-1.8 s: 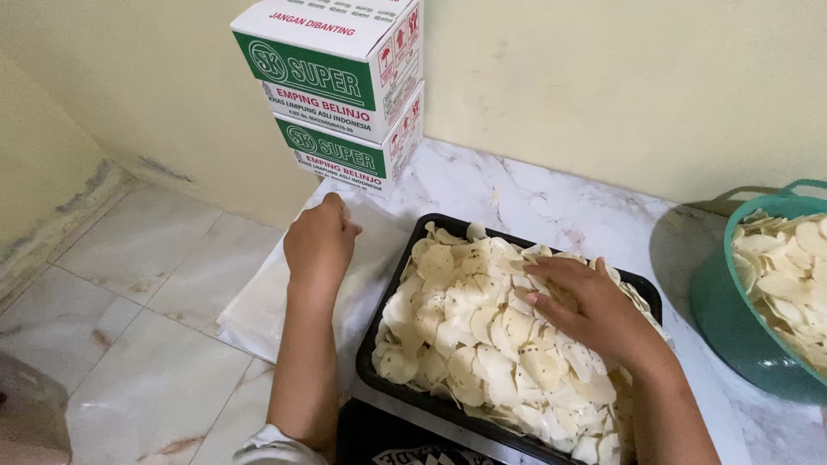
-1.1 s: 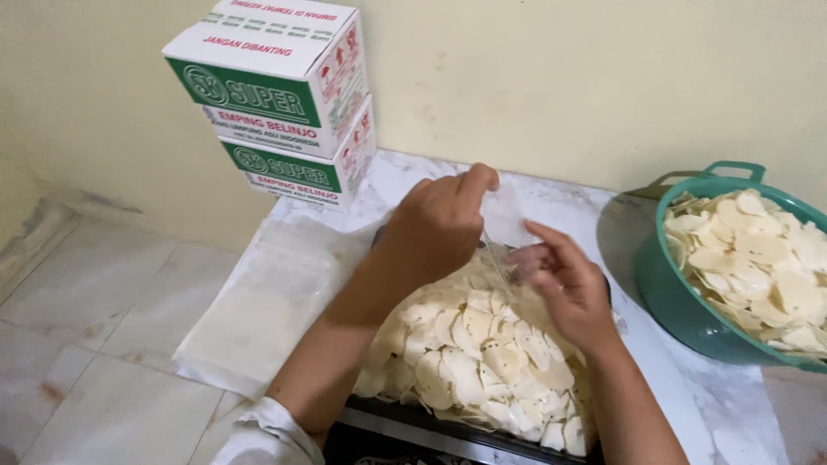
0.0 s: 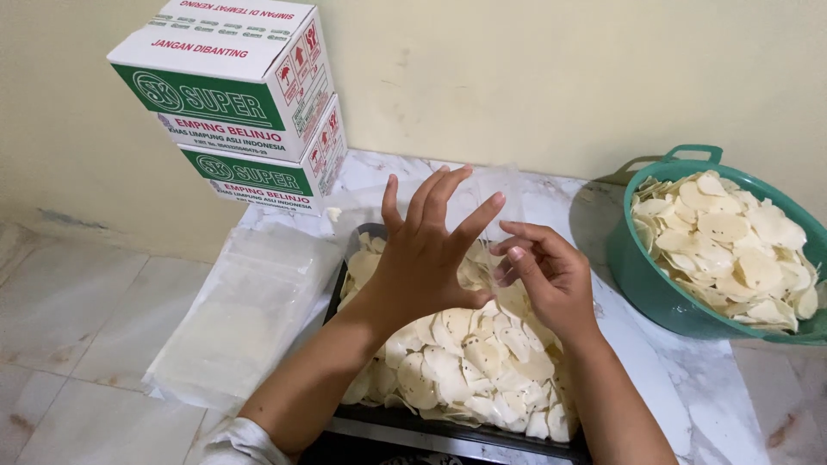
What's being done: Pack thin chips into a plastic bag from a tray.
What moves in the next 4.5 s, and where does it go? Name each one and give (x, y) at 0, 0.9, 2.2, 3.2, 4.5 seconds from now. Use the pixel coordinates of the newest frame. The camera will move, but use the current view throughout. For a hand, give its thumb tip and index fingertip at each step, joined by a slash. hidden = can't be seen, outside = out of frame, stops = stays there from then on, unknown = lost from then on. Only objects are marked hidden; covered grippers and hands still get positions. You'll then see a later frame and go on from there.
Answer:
clear plastic zip pouch: (433, 220) (433, 257) (518, 321) stops
left hand: (488, 294)/(500, 201) (529, 304)/(535, 311) (529, 360)/(534, 289) (430, 251)/(445, 246) (423, 248)/(443, 245)
right hand: (512, 254)/(504, 226) (513, 321)/(492, 310) (452, 300)/(445, 249) (452, 317)/(435, 258) (457, 313)/(413, 270)

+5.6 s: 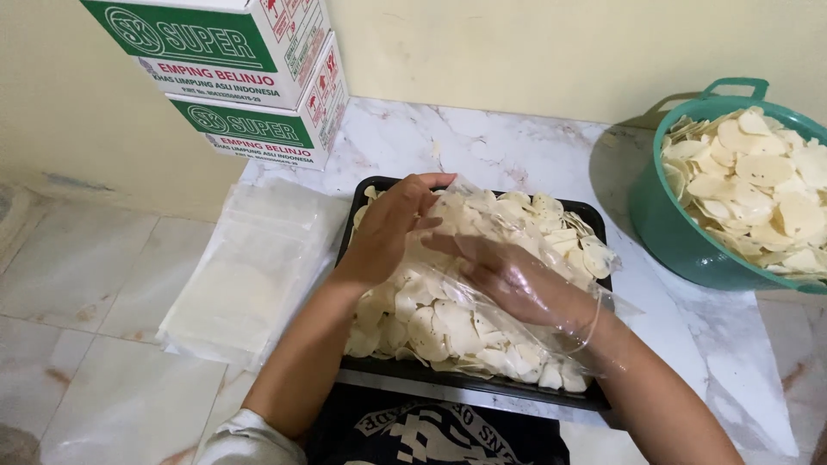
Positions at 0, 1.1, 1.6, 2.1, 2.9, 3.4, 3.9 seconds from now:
clear plastic zip pouch: (519, 274) (525, 284) (523, 284) (515, 284) (485, 263) (477, 259) (454, 219)
left hand: (413, 184)/(427, 213) (440, 212)/(467, 202) (448, 220)/(461, 191) (438, 208)/(459, 204) (401, 183)/(418, 191) (483, 339)/(526, 204) (463, 259)/(447, 157)
right hand: (457, 261)/(433, 243) (462, 267)/(420, 257) (452, 273)/(431, 216) (445, 260)/(406, 264) (525, 303)/(481, 280) (501, 290)/(473, 285) (535, 229)/(528, 202)

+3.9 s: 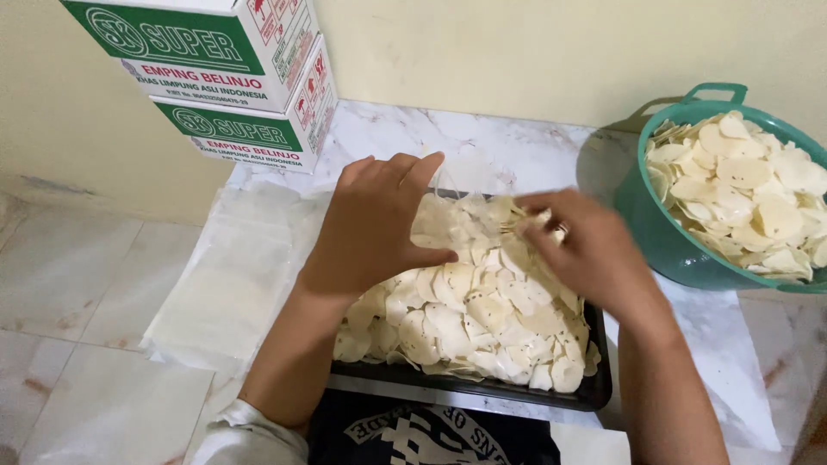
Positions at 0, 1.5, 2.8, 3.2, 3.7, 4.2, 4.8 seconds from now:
pinch of thin pale chips: (540, 222) hidden (505, 199) (481, 223) hidden hidden hidden
pinch of thin pale chips: hidden hidden hidden hidden (504, 235) (495, 214) hidden
left hand: (454, 260)/(438, 158) (472, 266)/(448, 159) (471, 265)/(449, 154) (470, 259)/(446, 153) (471, 264)/(448, 158) stops
right hand: (526, 229)/(519, 202) (513, 224)/(497, 194) (532, 201)/(509, 195) (514, 246)/(486, 231) (523, 232)/(520, 227) (512, 212)/(529, 199) (534, 196)/(537, 182)

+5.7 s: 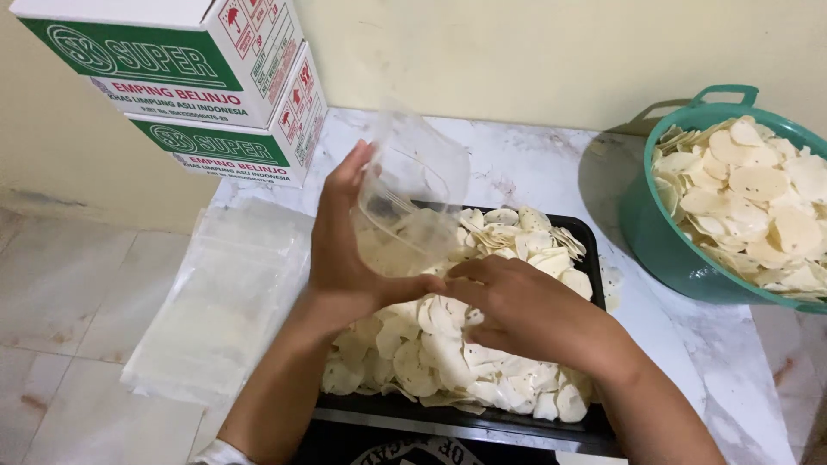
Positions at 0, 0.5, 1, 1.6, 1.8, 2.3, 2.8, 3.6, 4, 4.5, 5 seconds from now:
clear plastic zip pouch: (407, 200) (421, 209) (431, 216) (464, 265) (468, 265) (466, 254) (447, 229) (430, 213) (449, 229) (470, 255) (461, 239)
pinch of thin pale chips: hidden hidden (488, 296) (591, 230) (573, 242) hidden hidden hidden hidden hidden hidden
pinch of thin pale chips: hidden hidden hidden hidden hidden hidden hidden hidden (542, 221) (572, 230) hidden
left hand: (456, 286)/(369, 146) (455, 287)/(389, 165) (454, 295)/(401, 173) (465, 339)/(456, 211) (464, 344)/(457, 215) (467, 328)/(447, 201) (457, 296)/(418, 190) (448, 284)/(391, 177) (457, 306)/(415, 185) (466, 329)/(447, 199) (464, 314)/(428, 193)
right hand: (477, 340)/(435, 278) (472, 340)/(439, 293) (477, 313)/(463, 288) (610, 256)/(628, 245) (564, 277)/(575, 224) (571, 233)/(581, 186) (515, 288)/(525, 283) (457, 318)/(448, 293) (554, 219)/(563, 215) (541, 252)/(560, 227) (583, 211)/(615, 192)

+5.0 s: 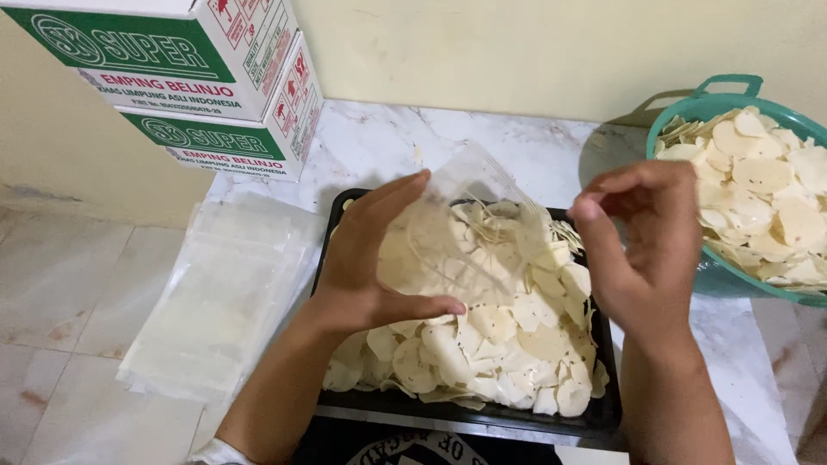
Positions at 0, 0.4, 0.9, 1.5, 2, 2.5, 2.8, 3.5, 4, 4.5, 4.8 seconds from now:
clear plastic zip pouch: (459, 235) (437, 220) (441, 221) stops
pinch of thin pale chips: hidden hidden hidden hidden hidden hidden hidden hidden hidden (456, 320) (532, 253)
left hand: (462, 311)/(425, 188) (456, 295)/(399, 176) (459, 295)/(405, 182) (458, 297)/(409, 185) (458, 298)/(409, 183) (461, 298)/(409, 185) (459, 297)/(405, 183) (461, 296)/(409, 184) stops
right hand: (583, 205)/(616, 186) (510, 341)/(471, 297) (499, 324)/(447, 270) (494, 318)/(451, 270) (497, 319)/(451, 282) (468, 328)/(444, 293) (488, 301)/(496, 284) (457, 299)/(459, 260) (458, 328)/(463, 325) (461, 324)/(454, 321) (531, 252)/(529, 252)

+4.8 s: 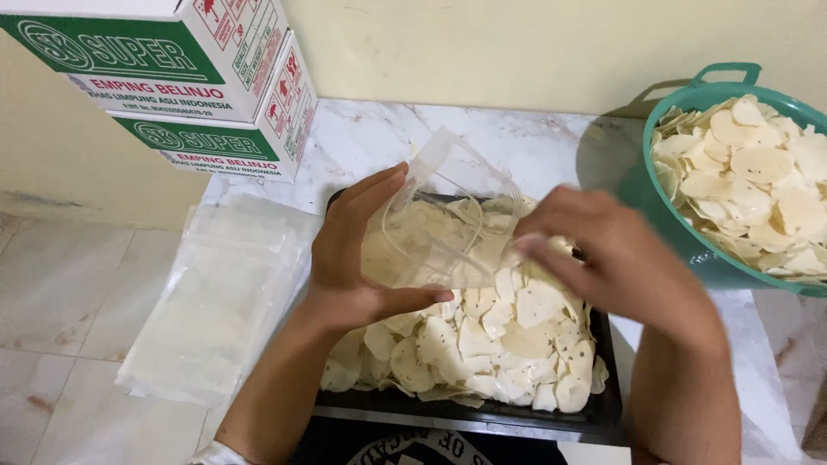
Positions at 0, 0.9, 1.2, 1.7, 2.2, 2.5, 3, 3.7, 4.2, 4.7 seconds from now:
clear plastic zip pouch: (437, 220) (463, 254) (462, 245) (459, 238) stops
pinch of thin pale chips: (527, 248) (507, 235) hidden hidden hidden hidden hidden hidden hidden hidden
pinch of thin pale chips: hidden hidden hidden hidden hidden hidden hidden hidden (506, 244) (517, 203)
left hand: (455, 296)/(404, 183) (463, 326)/(444, 208) (459, 318)/(435, 200) (458, 315)/(428, 197) stops
right hand: (526, 247)/(524, 247) (510, 251)/(533, 250) (591, 216)/(590, 204) (483, 256)/(481, 225) (480, 239)/(494, 224) (496, 220)/(501, 217) (485, 240)/(492, 236) (491, 237)/(474, 209) (482, 247)/(479, 227) (535, 224)/(543, 207)

